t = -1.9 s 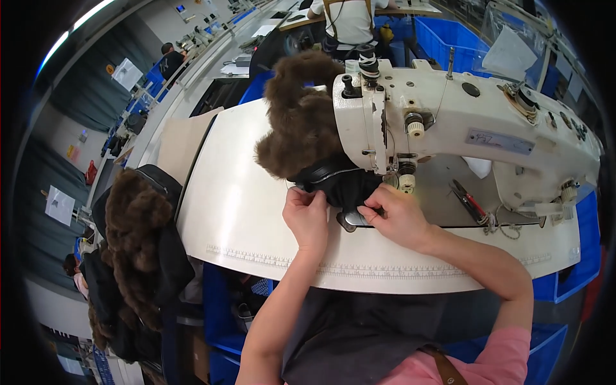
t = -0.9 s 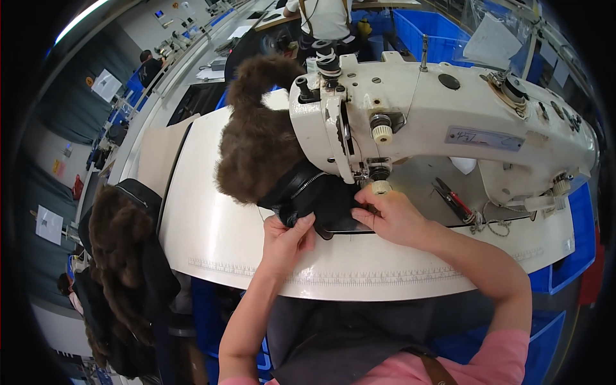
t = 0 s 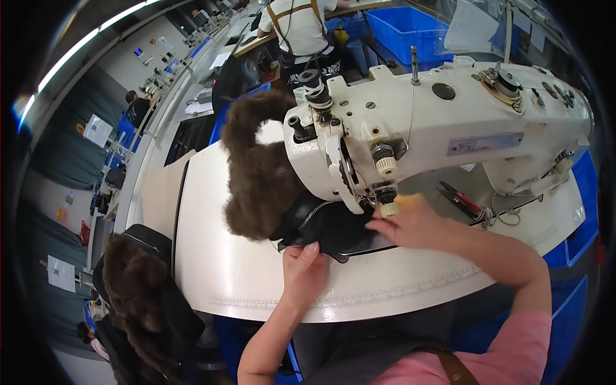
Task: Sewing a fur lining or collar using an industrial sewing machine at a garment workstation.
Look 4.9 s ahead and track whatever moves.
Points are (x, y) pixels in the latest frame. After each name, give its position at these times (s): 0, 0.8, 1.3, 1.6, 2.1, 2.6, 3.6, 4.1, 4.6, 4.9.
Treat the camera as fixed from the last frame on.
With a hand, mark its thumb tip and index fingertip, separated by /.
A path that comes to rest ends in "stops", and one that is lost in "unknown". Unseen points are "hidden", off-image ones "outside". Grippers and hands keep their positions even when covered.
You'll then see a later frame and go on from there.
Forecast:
brown fur piece with black zippered lining: (281, 188) (253, 217) (247, 238) (242, 235) (244, 227) (243, 221) (246, 221) (260, 231) (267, 228) (257, 231)
left hand: (317, 242)/(328, 225) (336, 258)/(348, 237) (328, 262)/(333, 250) (334, 258)/(329, 251) (322, 243)/(323, 238) (327, 242)/(323, 239) (328, 246)/(325, 239) (345, 248)/(344, 244) (362, 260)/(359, 250) (346, 264)/(356, 248)
right hand: (370, 228)/(387, 219) (366, 249)/(372, 234) (362, 241)/(361, 233) (371, 249)/(375, 243) (363, 268)/(369, 260) (367, 235)/(359, 228) (363, 264)/(349, 248) (370, 259)/(361, 247) (376, 253)/(375, 244) (387, 264)/(374, 252)

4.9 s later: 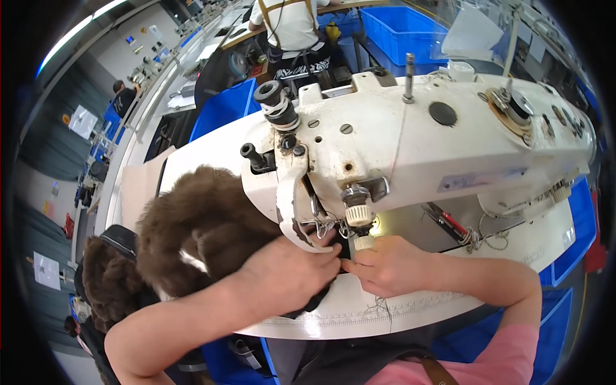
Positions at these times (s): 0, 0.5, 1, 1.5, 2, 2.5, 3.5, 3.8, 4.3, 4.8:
brown fur piece with black zippered lining: (231, 241) (233, 238) (245, 274) (244, 277) (246, 274) (249, 273) (254, 299) (250, 304) stops
left hand: (322, 281)/(333, 263) (326, 270)/(333, 244) (333, 277)/(336, 252) (337, 269)/(329, 258) (332, 274)/(334, 259) (334, 256)/(332, 247) (322, 257)/(309, 250) (310, 250)/(302, 246) (317, 250)/(314, 246) (323, 269)/(333, 252)
right hand: (366, 279)/(352, 266) (367, 273)/(347, 259) (371, 272)/(352, 259) (374, 271)/(356, 261) (374, 267)/(360, 259) (372, 253)/(375, 251) (355, 261)/(345, 250) (353, 262)/(339, 248) (347, 262)/(339, 253) (355, 261)/(349, 251)

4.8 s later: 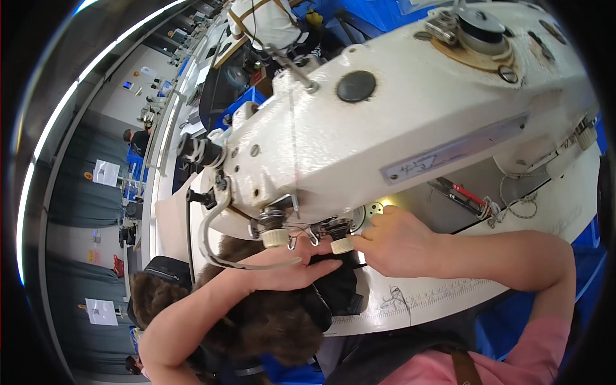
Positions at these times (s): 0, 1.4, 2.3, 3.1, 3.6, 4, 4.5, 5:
brown fur piece with black zippered lining: (271, 308) (296, 306) (304, 307) (289, 302) (290, 332) (283, 336) (271, 347) (257, 348)
left hand: (335, 267)/(345, 248) (344, 248)/(325, 242) (334, 247)/(329, 241) (329, 260)/(315, 252) (333, 294)/(318, 288) (324, 297)/(311, 291) (303, 317)/(288, 318) (251, 308)/(243, 331)
right hand: (370, 252)/(362, 243) (382, 241)/(373, 231) (375, 238)/(364, 226) (508, 284)/(509, 282) (498, 291)/(501, 278) (473, 248)/(468, 224) (470, 188)/(466, 171) (457, 201)/(439, 180)

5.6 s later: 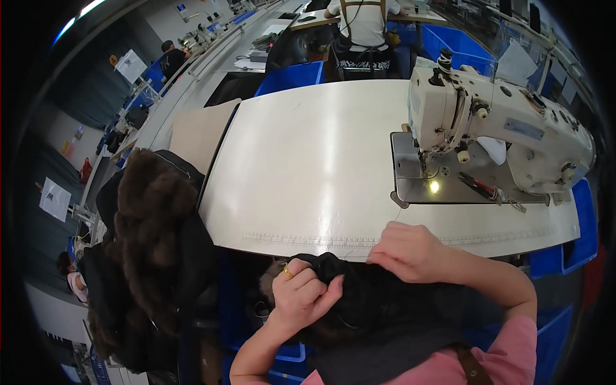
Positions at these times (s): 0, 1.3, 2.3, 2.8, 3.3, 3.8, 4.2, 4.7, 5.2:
brown fur piece with black zippered lining: (332, 298) (347, 297) (332, 304) (344, 300) (334, 301) (306, 299) (336, 246) (342, 213) (327, 211)
left hand: (341, 275)/(323, 296) (331, 271)/(327, 266) (351, 345)/(358, 331) (399, 334)/(387, 314) (311, 311)/(317, 301) (273, 368)/(286, 306) (255, 144)/(256, 144) (356, 200)/(329, 191) (331, 197)/(335, 186)
right hand: (380, 255)/(379, 252) (385, 289)/(377, 272) (374, 327)/(365, 301) (386, 310)/(377, 301) (350, 342)/(337, 330) (395, 298)/(379, 291) (441, 259)/(431, 241) (372, 255)/(386, 194) (343, 225)/(358, 209)

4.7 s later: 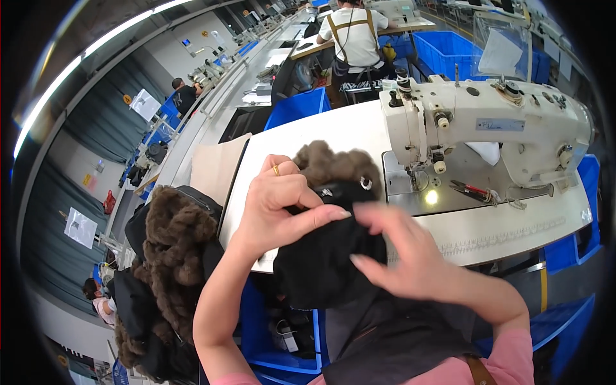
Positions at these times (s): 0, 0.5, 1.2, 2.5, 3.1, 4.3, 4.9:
brown fur piece with black zippered lining: (327, 231) (325, 231) (347, 239) (357, 243) (358, 238) (370, 235) (369, 236)
left hand: (338, 220)/(315, 215) (327, 219)/(329, 210) (306, 211)/(318, 197) (351, 249)/(341, 248) (319, 167)/(315, 166) (359, 222)/(354, 202) (349, 231)/(340, 200)
right hand: (358, 265)/(362, 213) (342, 242)/(354, 228) (341, 221)/(341, 215) (359, 217)/(343, 203) (367, 187)/(348, 171) (385, 201)/(369, 187) (375, 206)/(370, 198)

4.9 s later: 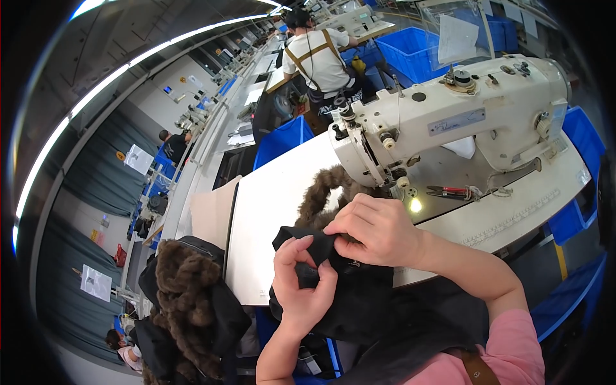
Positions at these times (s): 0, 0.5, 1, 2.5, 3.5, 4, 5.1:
brown fur piece with black zippered lining: (342, 265) (339, 265) (343, 269) (338, 269) (338, 273) (347, 268) (357, 275)
left hand: (325, 262)/(307, 237) (316, 272)/(299, 268) (336, 248)/(317, 243) (298, 270)/(280, 244) (289, 265)/(292, 259) (297, 280)/(306, 269) (333, 327)/(309, 321)
right hand: (342, 236)/(333, 231) (328, 244)/(330, 240) (335, 231)/(329, 231) (318, 257)/(306, 255) (315, 256)/(315, 248) (331, 296)/(327, 265) (365, 320)/(368, 302)

